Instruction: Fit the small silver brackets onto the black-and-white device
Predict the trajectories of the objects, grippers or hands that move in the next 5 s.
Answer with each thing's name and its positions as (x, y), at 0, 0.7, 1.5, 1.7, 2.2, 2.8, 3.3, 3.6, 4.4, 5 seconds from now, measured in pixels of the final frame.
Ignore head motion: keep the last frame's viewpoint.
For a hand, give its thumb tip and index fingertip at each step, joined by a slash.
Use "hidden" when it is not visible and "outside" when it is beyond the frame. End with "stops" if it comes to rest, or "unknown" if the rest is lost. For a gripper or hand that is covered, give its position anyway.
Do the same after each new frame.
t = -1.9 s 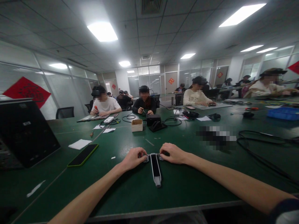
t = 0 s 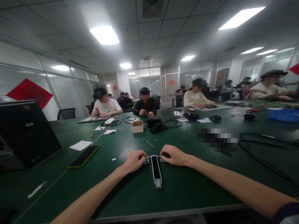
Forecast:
black-and-white device: (156, 171) (156, 171) (156, 171) (161, 169) (178, 137) (183, 133) (182, 129) hidden hidden hidden
right hand: (161, 157)/(162, 157) (162, 157)/(161, 157) (156, 178)/(151, 172) (156, 179)/(155, 176) (175, 139)/(175, 139) (177, 131)/(177, 128) (182, 130)/(179, 128) stops

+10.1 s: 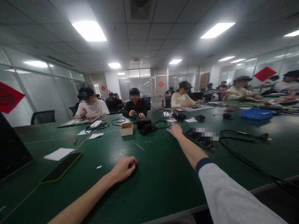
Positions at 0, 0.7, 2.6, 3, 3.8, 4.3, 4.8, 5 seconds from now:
black-and-white device: hidden hidden (172, 130) (172, 129) (177, 130) (148, 172) (145, 176) (145, 176)
right hand: (169, 130)/(172, 129) (171, 130)/(174, 129) (170, 130)/(174, 127) (171, 130)/(173, 126) (173, 126)/(172, 130) (142, 164)/(150, 164) (143, 152)/(151, 154) (183, 136)/(186, 128)

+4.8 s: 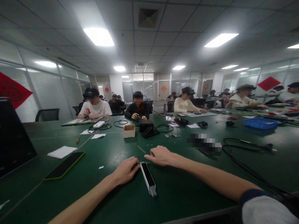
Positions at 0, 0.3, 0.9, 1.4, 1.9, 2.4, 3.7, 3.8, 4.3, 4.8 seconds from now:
bunch of small silver brackets: (170, 136) (170, 136) (170, 136) (167, 136) hidden hidden (163, 154) stops
right hand: (146, 154)/(154, 157) (186, 141)/(190, 134) (190, 144)/(195, 138) (167, 133)/(174, 132) (160, 135)/(166, 133) (158, 144)/(159, 140) (168, 138)/(166, 137) (168, 138)/(165, 136) (167, 140)/(166, 140) (163, 146)/(165, 145)

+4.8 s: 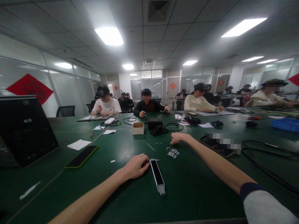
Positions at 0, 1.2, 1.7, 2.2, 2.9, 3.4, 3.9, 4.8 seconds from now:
left hand: (149, 164)/(149, 164) (148, 163)/(148, 165) (148, 163)/(148, 164) (149, 162)/(149, 164) (149, 163)/(149, 164) (150, 158)/(150, 156) (150, 157)/(151, 157) (148, 161)/(149, 161)
right hand: (173, 144)/(175, 143) (160, 161)/(160, 161) (159, 160)/(157, 159) (165, 144)/(164, 144) (177, 146)/(180, 147) (163, 145)/(160, 141) (151, 158)/(153, 153) (161, 160)/(161, 161)

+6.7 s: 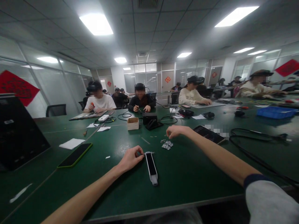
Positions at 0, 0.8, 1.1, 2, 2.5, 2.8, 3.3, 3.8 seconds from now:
right hand: (171, 139)/(169, 138) (168, 143)/(170, 140) (171, 140)/(171, 140) (156, 153)/(154, 154) (156, 152)/(153, 152) (156, 154)/(154, 153) stops

